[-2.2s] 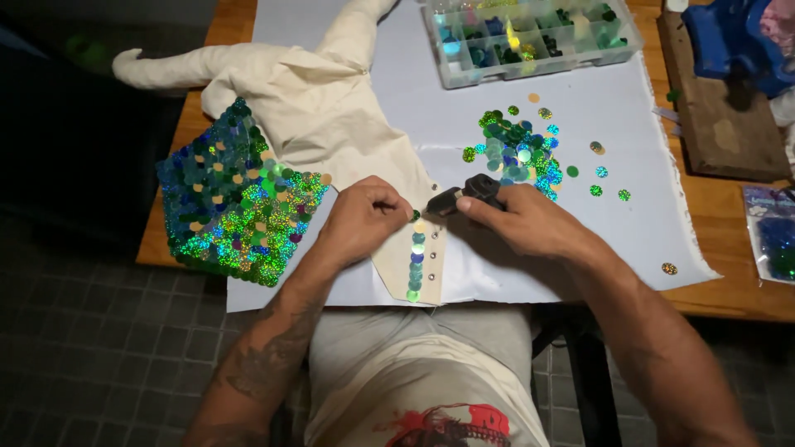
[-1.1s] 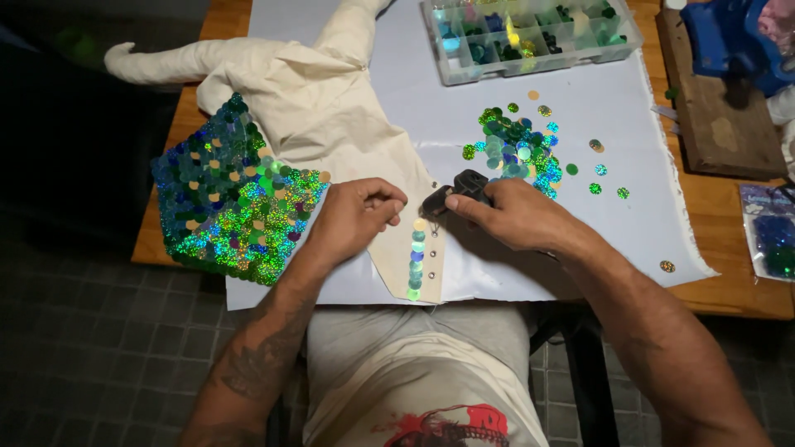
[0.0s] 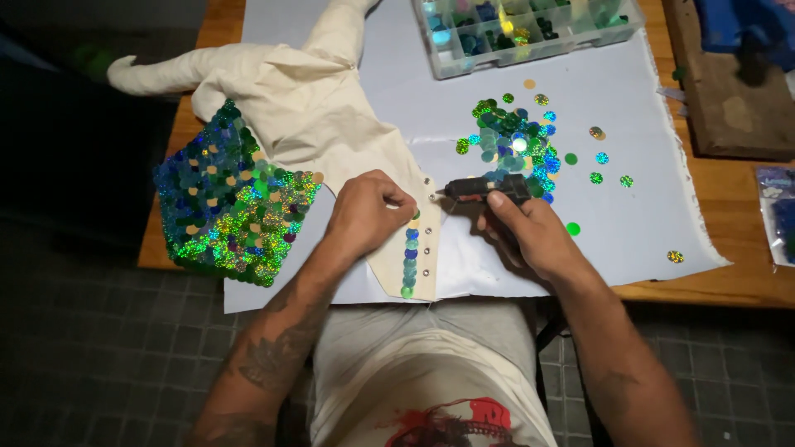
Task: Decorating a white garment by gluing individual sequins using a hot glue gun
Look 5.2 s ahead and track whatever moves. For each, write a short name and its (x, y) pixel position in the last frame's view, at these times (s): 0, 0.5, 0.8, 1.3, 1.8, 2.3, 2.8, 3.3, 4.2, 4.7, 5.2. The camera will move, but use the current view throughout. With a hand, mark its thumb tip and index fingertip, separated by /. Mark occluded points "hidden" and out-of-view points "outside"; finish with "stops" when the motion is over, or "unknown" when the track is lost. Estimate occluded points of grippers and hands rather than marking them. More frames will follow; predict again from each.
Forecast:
black hot glue gun: (487, 189) (497, 190) (498, 188) (508, 187) (510, 189) (526, 187) (583, 179) (585, 181) (593, 183) (591, 182) (583, 182)
blue holographic sequin: hidden hidden hidden hidden hidden hidden hidden hidden hidden (521, 190) (508, 177)
left hand: (409, 211)/(409, 205) (411, 214)/(408, 201) (410, 214)/(401, 200) (385, 219)/(413, 218) (385, 228)/(415, 219) (383, 231)/(416, 218) (475, 195)/(478, 192) (485, 201)/(486, 197) (527, 200)/(536, 187) (519, 196)/(521, 186) (504, 181)/(509, 175)
right hand: (480, 189)/(489, 245) (494, 192)/(488, 236) (502, 191)/(492, 235) (518, 195)/(497, 226) (521, 197)/(496, 225) (529, 195)/(503, 212) (582, 191)/(544, 197) (582, 194)/(545, 200) (590, 195)/(552, 200) (589, 194)/(549, 202) (579, 193)/(542, 199)

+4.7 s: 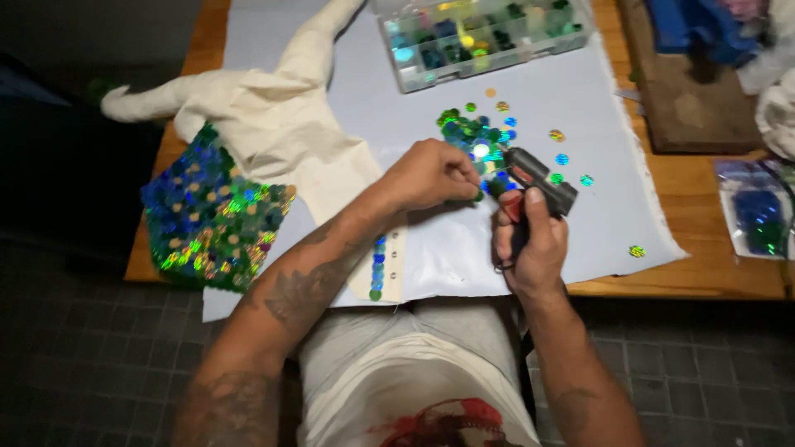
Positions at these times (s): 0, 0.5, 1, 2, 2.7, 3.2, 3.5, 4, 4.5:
black hot glue gun: (539, 181) (533, 182) (443, 192) (424, 188) (446, 180) (458, 179) (477, 180) (474, 183) (485, 179)
blue holographic sequin: (478, 192) (464, 180) (387, 192) (385, 201) (394, 216) stops
left hand: (477, 198)/(479, 188) (458, 184)/(464, 178) (375, 203)/(383, 186) (370, 200)/(374, 198) (380, 211)/(381, 210) (381, 208)/(378, 204) (355, 215)/(377, 213) (368, 233)/(387, 213) (364, 234)/(386, 216)
right hand: (537, 193)/(503, 202) (529, 193)/(498, 200) (436, 203)/(464, 235) (423, 196)/(449, 221) (440, 179)/(454, 226) (458, 180)/(458, 218) (482, 188)/(467, 214) (478, 191)/(465, 215) (488, 187)/(470, 209)

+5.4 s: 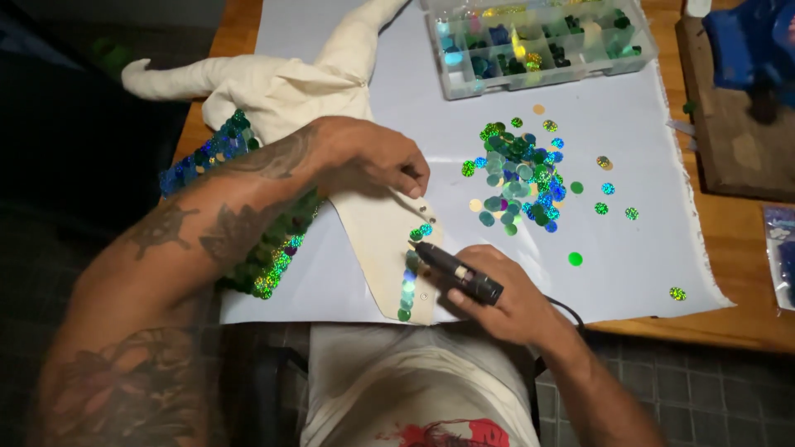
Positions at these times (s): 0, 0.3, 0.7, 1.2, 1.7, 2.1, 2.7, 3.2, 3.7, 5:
black hot glue gun: (458, 273) (453, 276) (455, 276) (458, 275) (522, 238) (564, 224) (640, 207) (642, 209) (644, 214) (478, 286)
white fabric garment: (325, 117) (324, 110) (332, 118) (335, 123) (336, 133) stops
green sequin: hidden hidden hidden hidden hidden hidden hidden hidden (539, 205) (386, 295)
left hand: (418, 200)/(408, 197) (422, 183)/(410, 183) (410, 183)/(397, 154) (426, 180)/(437, 149) (399, 239)/(424, 231) (390, 234)/(430, 228) (490, 223)/(489, 217) (510, 219)/(506, 211) (534, 209)/(538, 207) (381, 294)/(384, 289)
right hand: (448, 294)/(446, 269) (445, 297)/(440, 268) (445, 292)/(438, 277) (451, 292)/(443, 276) (492, 257)/(483, 243) (537, 239)/(522, 230) (607, 216)/(598, 209) (609, 219)/(601, 211) (612, 221)/(603, 212) (481, 283)/(486, 305)

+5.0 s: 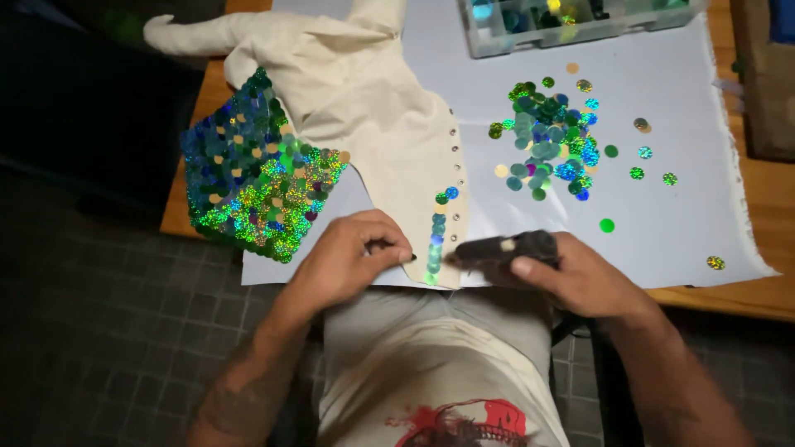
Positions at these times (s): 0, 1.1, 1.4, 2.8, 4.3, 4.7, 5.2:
black hot glue gun: (507, 250) (461, 251) (476, 245) (522, 198) (543, 203) (724, 210) (773, 201)
green sequin: (412, 257) (419, 275) (421, 277) (423, 239) (420, 239) stops
left hand: (407, 256)/(410, 251) (407, 273)/(406, 277) (412, 274)/(411, 277) (395, 243)/(422, 232) (390, 250)/(424, 238) (411, 250)/(443, 226) (608, 245)/(601, 227)
right hand: (511, 246)/(515, 269) (468, 266)/(506, 291) (471, 257)/(500, 293) (524, 212)/(508, 239) (551, 220)/(518, 231) (716, 231)/(673, 211) (763, 215)/(721, 203)

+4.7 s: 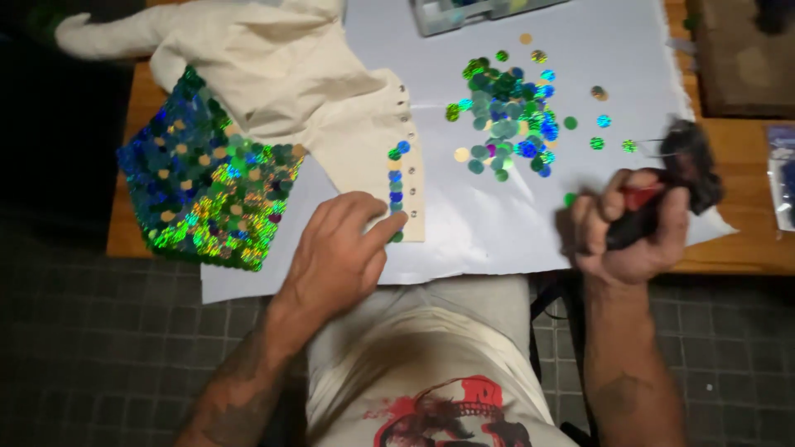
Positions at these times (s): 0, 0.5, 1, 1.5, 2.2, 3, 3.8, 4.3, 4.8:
black hot glue gun: (681, 174) (728, 159) (639, 169) (413, 213) (404, 213) (461, 190) (515, 174) stops
bright green sequin: (570, 200) (574, 200) (474, 217) (361, 236) (362, 238) (377, 237) stops
left hand: (377, 246)/(406, 218) (575, 216)/(568, 199) (529, 270)/(536, 269) (359, 245)/(360, 236) (352, 242)/(355, 237) (366, 238)/(366, 234) (342, 255)/(375, 238) (345, 253)/(375, 241) (338, 251)/(369, 240)
right hand: (675, 196)/(633, 180) (719, 174)/(679, 166) (626, 183)/(608, 162) (421, 224)/(461, 246) (409, 221)/(458, 245) (465, 194)/(466, 238) (537, 184)/(490, 207) stops

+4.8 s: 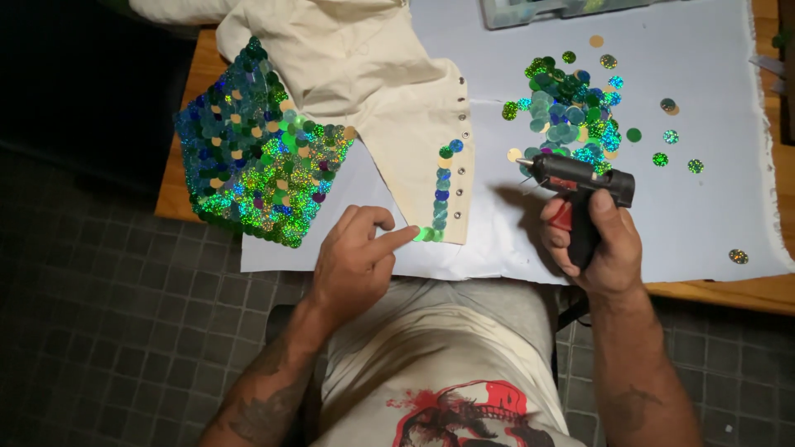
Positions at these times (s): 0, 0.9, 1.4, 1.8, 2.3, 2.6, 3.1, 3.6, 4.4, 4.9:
black hot glue gun: (580, 180) (672, 168) (669, 170) (642, 168) (644, 170) (646, 170) (642, 170) (629, 173) (469, 201) (467, 203)
pale gold sequin: (514, 155) (518, 156) (500, 161) (483, 167) hidden hidden hidden hidden (481, 163) (481, 163)
purple sequin: (545, 151) (545, 151) (545, 151) (545, 151) (545, 151) (545, 151) (539, 154) (532, 156) (425, 218) (425, 219)
left hand: (384, 238)/(416, 231) (512, 163)/(510, 149) (515, 160)/(516, 154) (483, 160)/(490, 160) (543, 163)/(546, 152) (542, 147)/(539, 149) (553, 163)/(555, 159) (525, 157)/(529, 152) (415, 219)/(417, 217) (413, 220)/(416, 221)
right hand: (603, 195)/(545, 210) (700, 191)/(625, 184) (691, 189)/(617, 184) (671, 177)/(600, 179) (665, 187)/(598, 190) (666, 187)/(599, 190) (664, 188)/(598, 190) (643, 188)/(581, 197) (476, 212)/(523, 244) (470, 212)/(517, 243)

